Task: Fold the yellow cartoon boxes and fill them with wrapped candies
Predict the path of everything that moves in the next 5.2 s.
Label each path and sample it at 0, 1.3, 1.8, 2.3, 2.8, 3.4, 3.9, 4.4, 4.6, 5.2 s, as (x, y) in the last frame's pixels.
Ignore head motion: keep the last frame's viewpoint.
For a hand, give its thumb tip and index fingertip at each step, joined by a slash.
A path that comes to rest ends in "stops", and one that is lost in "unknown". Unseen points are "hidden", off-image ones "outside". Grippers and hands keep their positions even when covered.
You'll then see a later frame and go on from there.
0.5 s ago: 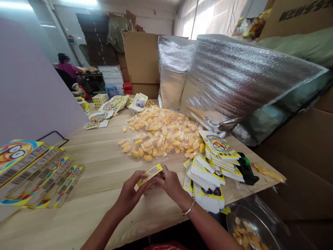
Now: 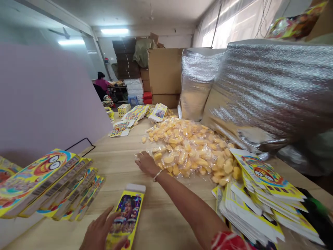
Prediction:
yellow cartoon box: (126, 217) (132, 218) (132, 218) (130, 219) (132, 219) (130, 220) (131, 217) (131, 216) (131, 217) (137, 249)
wrapped yellow candy: hidden (161, 215) (150, 212) hidden hidden hidden hidden hidden hidden hidden
wrapped yellow candy: hidden (173, 219) (173, 219) (173, 219) hidden hidden (170, 218) (154, 213) (149, 211) hidden
left hand: (123, 232)/(123, 211) (127, 237)/(133, 209) (127, 238)/(134, 210) (128, 236)/(134, 209) (127, 237)/(135, 207) (128, 235)/(136, 206) (128, 234)/(136, 206) (128, 235)/(136, 205) (128, 235)/(136, 205) (135, 219)/(129, 200)
right hand: (138, 163)/(138, 158) (163, 200)/(156, 196) (150, 215)/(152, 214) (150, 221)/(146, 205) (151, 207)/(147, 208) (152, 217)/(144, 214) (171, 221)/(165, 218) (149, 216)/(146, 210) (151, 216)/(144, 205) (150, 213)/(147, 203)

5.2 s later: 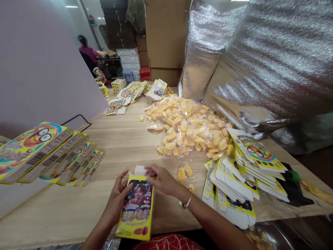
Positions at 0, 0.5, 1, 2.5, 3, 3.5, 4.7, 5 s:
yellow cartoon box: (137, 206) (151, 237) outside hidden hidden (165, 178) (140, 179) (136, 187)
left hand: (134, 185)/(128, 171) (144, 197)/(143, 207) (146, 203)/(148, 198) unknown
right hand: (148, 181)/(145, 173) (160, 199)/(163, 215) (163, 202)/(163, 201) (247, 207)/(239, 196) (310, 196)/(310, 202) (323, 216)/(318, 218) (187, 170)/(184, 163) (247, 164)/(243, 161)

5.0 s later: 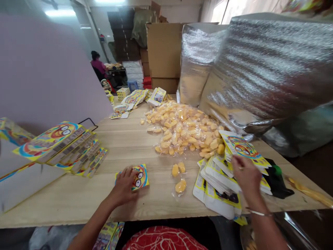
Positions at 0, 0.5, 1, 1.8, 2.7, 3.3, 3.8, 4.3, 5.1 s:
yellow cartoon box: (135, 178) (33, 126) (52, 129) stops
yellow cartoon box: (243, 149) (237, 141) (186, 156) (158, 198) (140, 194) (140, 194) (143, 196) (144, 199) (146, 203)
left hand: (139, 191)/(140, 174) (71, 132)/(54, 119) unknown
right hand: (229, 156)/(228, 155) (225, 147)/(231, 150) (202, 162)/(194, 160) (163, 175)/(167, 178) (152, 170)/(149, 177) (148, 173)/(150, 167) (151, 176)/(151, 175) (150, 175)/(151, 174) (153, 178)/(154, 178)

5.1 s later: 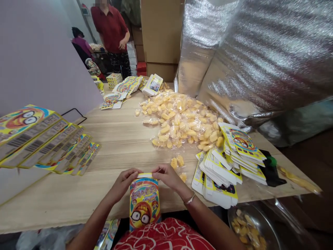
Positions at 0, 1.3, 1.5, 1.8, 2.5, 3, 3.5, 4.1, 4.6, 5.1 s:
yellow cartoon box: (144, 203) hidden hidden hidden (142, 160) (143, 160) (133, 181) (136, 176) (136, 172) (136, 167)
wrapped yellow candy: (174, 163) (174, 163) (174, 163) (174, 163) (174, 163) (174, 163) (174, 163) (157, 167) (152, 169) (146, 171)
wrapped yellow candy: (181, 160) (181, 160) (181, 160) (181, 160) (181, 160) (181, 160) (181, 160) (163, 170) (155, 169) (148, 168)
right hand: (152, 175)/(152, 176) (268, 174)/(260, 170) (289, 179)/(286, 182) (284, 177)/(281, 182) (209, 165)/(207, 163) (144, 154)/(147, 147) (180, 180)/(179, 182) (160, 169)/(154, 161) unknown

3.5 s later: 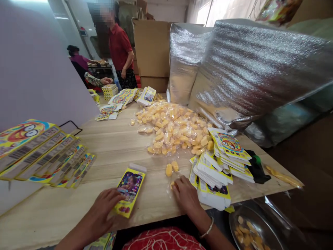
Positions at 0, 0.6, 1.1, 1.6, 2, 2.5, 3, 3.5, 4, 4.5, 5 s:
yellow cartoon box: (129, 190) (132, 186) (132, 181) (132, 176) (125, 190) (125, 190) (127, 184) (128, 188) (130, 184) (130, 185) (126, 189)
wrapped yellow candy: (169, 170) (152, 173) (147, 175) (142, 178) (145, 186) (145, 186) (145, 186) hidden hidden hidden hidden
wrapped yellow candy: (175, 166) (158, 177) (150, 177) (144, 176) (139, 176) (139, 176) (139, 176) hidden hidden hidden hidden
wrapped yellow candy: (173, 185) hidden hidden (176, 185) (176, 185) (176, 185) (176, 185) (176, 185) (156, 179) (148, 182) (140, 184)
left hand: (116, 209)/(126, 196) (126, 200)/(125, 179) unknown
right hand: (175, 184)/(174, 187) (155, 174)/(149, 167) unknown

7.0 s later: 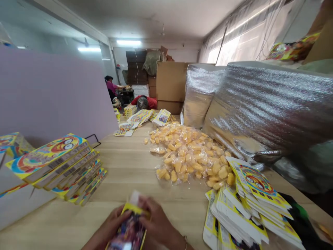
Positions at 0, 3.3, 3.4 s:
yellow cartoon box: (129, 229) (162, 201) (162, 200)
left hand: (133, 209)/(139, 208) (157, 204)/(158, 201) (156, 202)/(157, 200)
right hand: (143, 220)/(139, 200) outside (309, 241)/(304, 239)

